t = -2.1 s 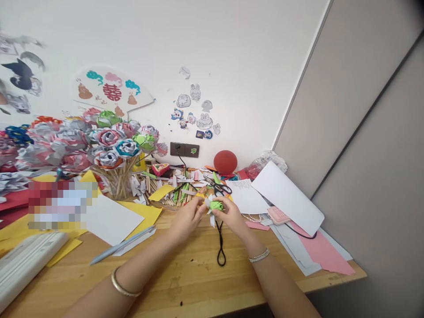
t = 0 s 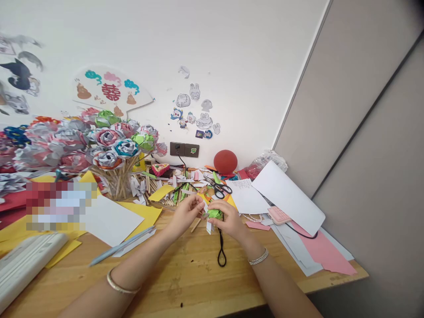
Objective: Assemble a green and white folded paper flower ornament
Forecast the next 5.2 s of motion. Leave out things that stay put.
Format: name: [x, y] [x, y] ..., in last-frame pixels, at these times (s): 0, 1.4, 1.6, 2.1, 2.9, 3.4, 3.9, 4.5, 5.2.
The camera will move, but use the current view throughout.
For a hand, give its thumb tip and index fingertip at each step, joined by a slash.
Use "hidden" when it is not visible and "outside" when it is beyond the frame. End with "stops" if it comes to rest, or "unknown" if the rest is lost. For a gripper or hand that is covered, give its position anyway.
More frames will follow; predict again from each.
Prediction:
right hand: [208, 220]/[206, 210] [207, 224]/[204, 211] [207, 225]/[202, 212] [206, 224]/[201, 212] [205, 223]/[202, 212] [210, 217]/[204, 211] [208, 216]/[207, 204] [211, 210]/[213, 200] [214, 208]/[213, 202]

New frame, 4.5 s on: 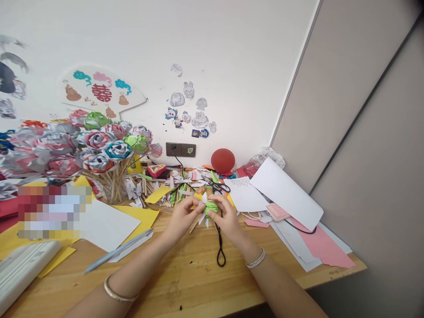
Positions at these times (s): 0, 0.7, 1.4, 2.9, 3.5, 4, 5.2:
green and white paper flower: [211, 208] [213, 207] [211, 211] [197, 206] [184, 218] [182, 224] [185, 220]
thin wooden stick: hidden hidden hidden hidden hidden [216, 204] [206, 203]
left hand: [206, 206]/[202, 211] [205, 206]/[205, 200] [205, 207]/[204, 209] [201, 205]/[201, 200] [191, 215]/[190, 221] [186, 229]/[190, 210] [187, 227]/[186, 214]
right hand: [209, 211]/[210, 200] [211, 209]/[210, 202] [210, 213]/[208, 207] [203, 220]/[203, 200] [219, 205]/[216, 199] [222, 207]/[220, 209] [213, 207]/[206, 205]

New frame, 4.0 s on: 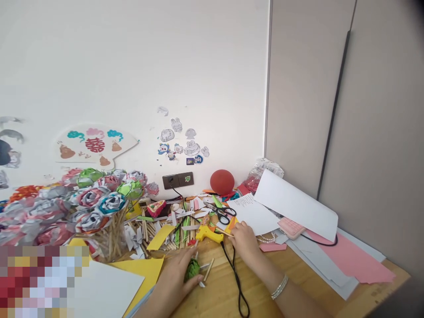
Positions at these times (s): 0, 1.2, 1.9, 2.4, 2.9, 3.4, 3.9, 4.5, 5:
green and white paper flower: [192, 269] [195, 263] [200, 267] [202, 264] [199, 261] stops
thin wooden stick: [225, 233] [214, 237] [200, 255] [203, 253] [204, 255] [203, 257] hidden hidden hidden
left hand: [198, 275]/[199, 248] [198, 271]/[195, 256] [203, 272]/[203, 261] [203, 272]/[207, 266] stops
right hand: [232, 235]/[231, 239] [223, 241]/[214, 239] [207, 257]/[202, 259] [210, 256]/[206, 259] stops

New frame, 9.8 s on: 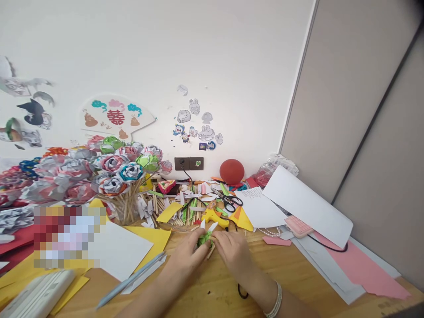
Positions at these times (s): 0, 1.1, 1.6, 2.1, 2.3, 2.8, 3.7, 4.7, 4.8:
green and white paper flower: [205, 239] [204, 236] [209, 243] [208, 226] [201, 227] [203, 236] [206, 242] stops
thin wooden stick: hidden hidden [219, 225] [230, 225] [216, 228] [215, 226] hidden hidden hidden
left hand: [207, 247]/[210, 238] [203, 246]/[209, 242] [205, 249]/[211, 242] [203, 241]/[201, 221] [203, 241]/[195, 217] [203, 245]/[204, 225] [204, 251]/[209, 231] stops
right hand: [215, 238]/[212, 237] [216, 246]/[208, 230] [220, 231]/[215, 221] [222, 222]/[219, 230] [218, 230]/[208, 231] [219, 228]/[216, 229] [216, 241]/[210, 239] [217, 238]/[215, 238] [217, 238]/[214, 239]

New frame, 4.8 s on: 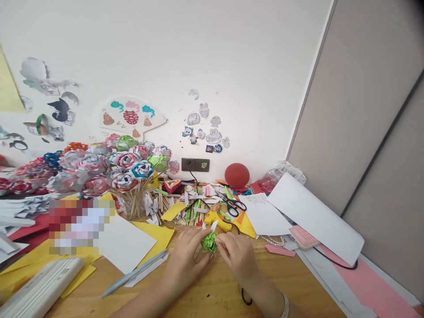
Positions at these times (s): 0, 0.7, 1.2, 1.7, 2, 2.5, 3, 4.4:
right hand: [220, 240]/[217, 241] [219, 240]/[217, 238] [220, 241]/[217, 236] [220, 243]/[216, 239] [219, 241]/[217, 245] [221, 242]/[216, 237] [220, 241]/[217, 236] [228, 230]/[222, 223]

